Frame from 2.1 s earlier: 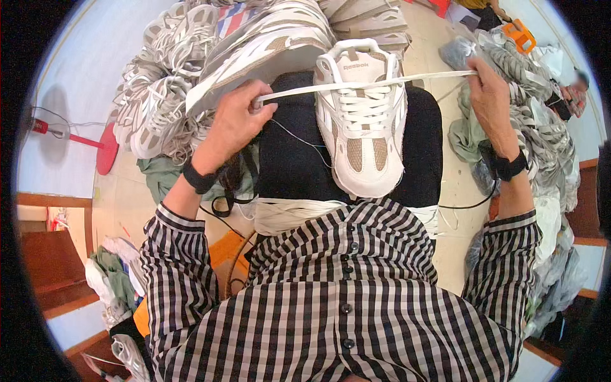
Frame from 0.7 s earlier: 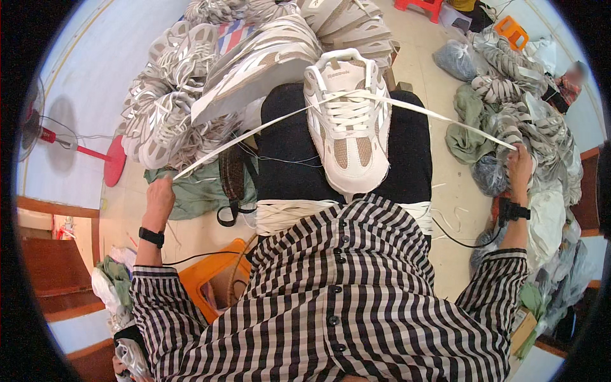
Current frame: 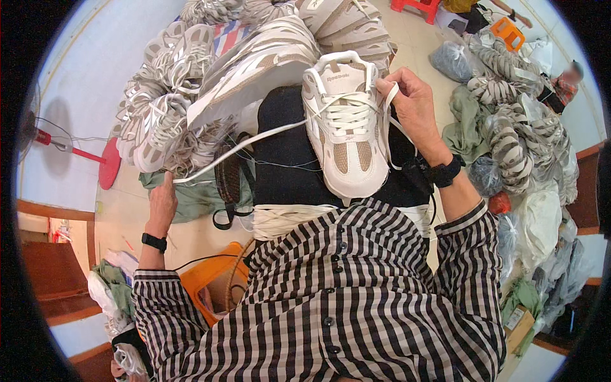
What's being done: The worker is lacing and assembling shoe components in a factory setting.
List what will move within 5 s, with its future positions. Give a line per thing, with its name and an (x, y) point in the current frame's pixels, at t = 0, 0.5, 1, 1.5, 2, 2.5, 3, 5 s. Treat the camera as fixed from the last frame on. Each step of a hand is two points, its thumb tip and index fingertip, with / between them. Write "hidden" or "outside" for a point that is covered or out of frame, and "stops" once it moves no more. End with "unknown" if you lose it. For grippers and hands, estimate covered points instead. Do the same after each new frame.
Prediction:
left hand: (171, 185)/(171, 181) (262, 134)/(268, 127) (312, 96)/(311, 93) (313, 95)/(314, 87) (313, 97)/(319, 84) (300, 95)/(316, 91) (288, 94)/(311, 94) outside
right hand: (377, 82)/(382, 90) (379, 84)/(389, 86) (375, 87)/(382, 87) (375, 83)/(383, 90) (374, 93)/(373, 95) (369, 86)/(367, 86) (388, 77)/(385, 64) (399, 130)/(402, 128)

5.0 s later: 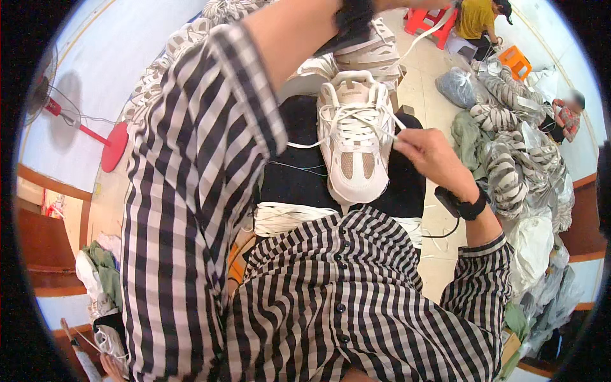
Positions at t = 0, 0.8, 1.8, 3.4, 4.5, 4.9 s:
left hand: outside (332, 93)/(333, 87) (286, 128)/(292, 113) (313, 108)/(317, 97) (280, 100)/(289, 88) (266, 97)/(276, 85)
right hand: (401, 145)/(404, 144) (426, 89)/(413, 97) (390, 86)/(384, 82) (411, 103)/(411, 94) (432, 92)/(431, 91) (444, 71)/(439, 70)

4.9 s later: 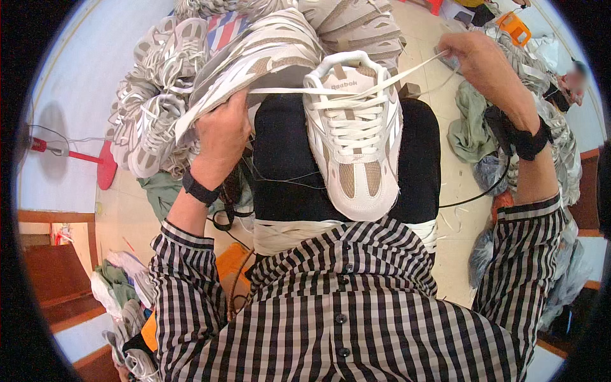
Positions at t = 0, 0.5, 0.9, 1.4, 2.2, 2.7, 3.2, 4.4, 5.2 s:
flat white shoelace: (353, 108) (352, 110) (352, 113) (348, 113) (350, 128) stops
left hand: (238, 98)/(248, 82) (245, 119)/(259, 123) (229, 113)/(233, 97) (285, 132)/(289, 106) (316, 126)/(315, 140) (281, 118)/(292, 103) (294, 116)/(295, 109) (303, 109)/(304, 105) (303, 110)/(304, 106)
right hand: (457, 45)/(451, 43) (456, 37)/(449, 30) (471, 43)/(461, 29) (508, 82)/(506, 71) (456, 190)/(465, 169) (467, 168)/(470, 150) (430, 107)/(419, 86) (388, 105)/(383, 107) (396, 139)/(396, 126)

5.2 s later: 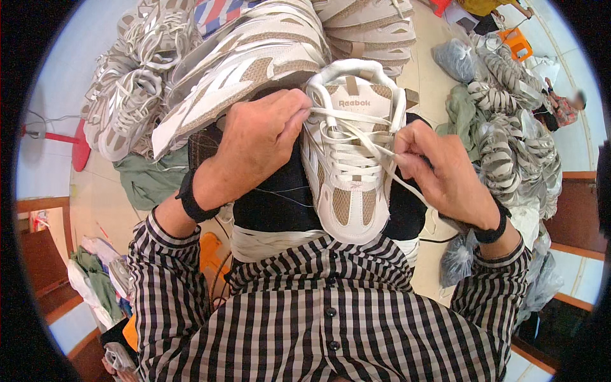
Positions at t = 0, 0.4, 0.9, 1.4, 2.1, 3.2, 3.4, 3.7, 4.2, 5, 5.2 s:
flat white shoelace: (358, 139) (358, 141) (358, 140) (357, 133) (357, 126) (356, 120) (361, 126) (360, 134) (356, 127) stops
left hand: (303, 112)/(304, 107) (283, 119)/(284, 117) (292, 122)/(291, 124) (309, 135)/(311, 109) (282, 110)/(287, 93) (140, 172)/(141, 162) (150, 169)/(154, 158) (228, 159)/(246, 140) (305, 96)/(309, 88) (313, 97)/(314, 88) (322, 91)/(322, 81)
right hand: (402, 159)/(406, 146) (412, 156)/(416, 149) (401, 162)/(408, 150) (421, 123)/(419, 122) (442, 109)/(443, 99) (501, 159)/(501, 151) (475, 151)/(473, 144) (416, 97)/(414, 101) (405, 102)/(411, 102) (404, 99)/(404, 100) (401, 100)/(403, 100)

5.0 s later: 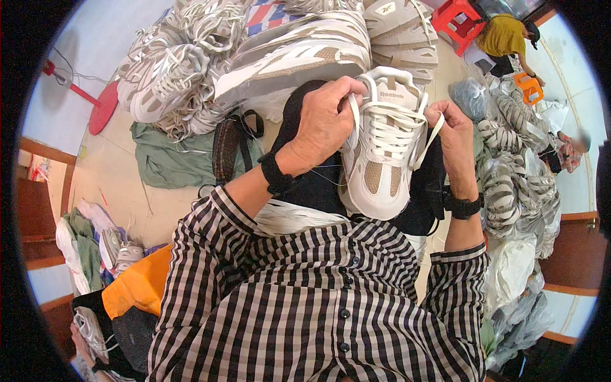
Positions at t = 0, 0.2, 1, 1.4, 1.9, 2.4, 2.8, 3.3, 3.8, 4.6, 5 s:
left hand: (359, 95)/(361, 88) (366, 92)/(368, 84) (355, 98)/(351, 99) (356, 88)/(353, 89) (354, 109)/(358, 101) (361, 82)/(375, 76) (363, 118)/(374, 108) (365, 101)/(373, 97) (404, 95)/(408, 92) (404, 102)/(405, 97) (256, 99)/(260, 94)
right hand: (427, 110)/(427, 112) (425, 111)/(426, 112) (382, 97)/(380, 90) (415, 98)/(417, 94) (472, 117)/(473, 109) (409, 90)/(413, 86) (417, 94)/(421, 87) (442, 93)/(442, 85) (431, 117)/(431, 109) (448, 103)/(431, 108) (446, 104)/(430, 104)

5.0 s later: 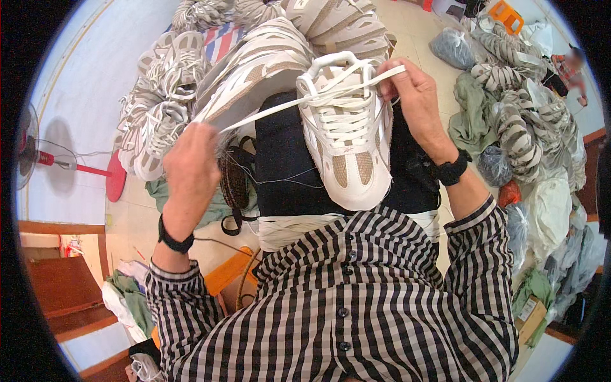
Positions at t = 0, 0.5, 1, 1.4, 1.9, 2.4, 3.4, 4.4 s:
white and beige sneaker upper: (347, 132) (348, 132) (346, 132) (347, 132) (349, 131) (352, 129) (311, 132) (289, 115)
flat white shoelace: (344, 104) (344, 103) (342, 102) (341, 103) (347, 103) (349, 102) (282, 110) hidden
nested stack of white and beige sneaker uppers: (252, 69) (252, 69) (252, 69) (252, 69) (252, 69) (259, 61) (260, 49) (245, 78)
left hand: (212, 139)/(212, 134) (206, 155)/(205, 161) (199, 146)/(203, 151) (174, 161)/(182, 168) (211, 160)/(215, 160) (243, 72)/(256, 34) (275, 7)/(278, 3) (273, 42)/(280, 34)
right hand: (394, 65)/(380, 73) (383, 79)/(380, 77) (378, 84)/(383, 78) (377, 91)/(384, 86) (385, 94)/(385, 86) (403, 136)/(397, 99) (335, 133)/(313, 106) (276, 117)/(278, 114)

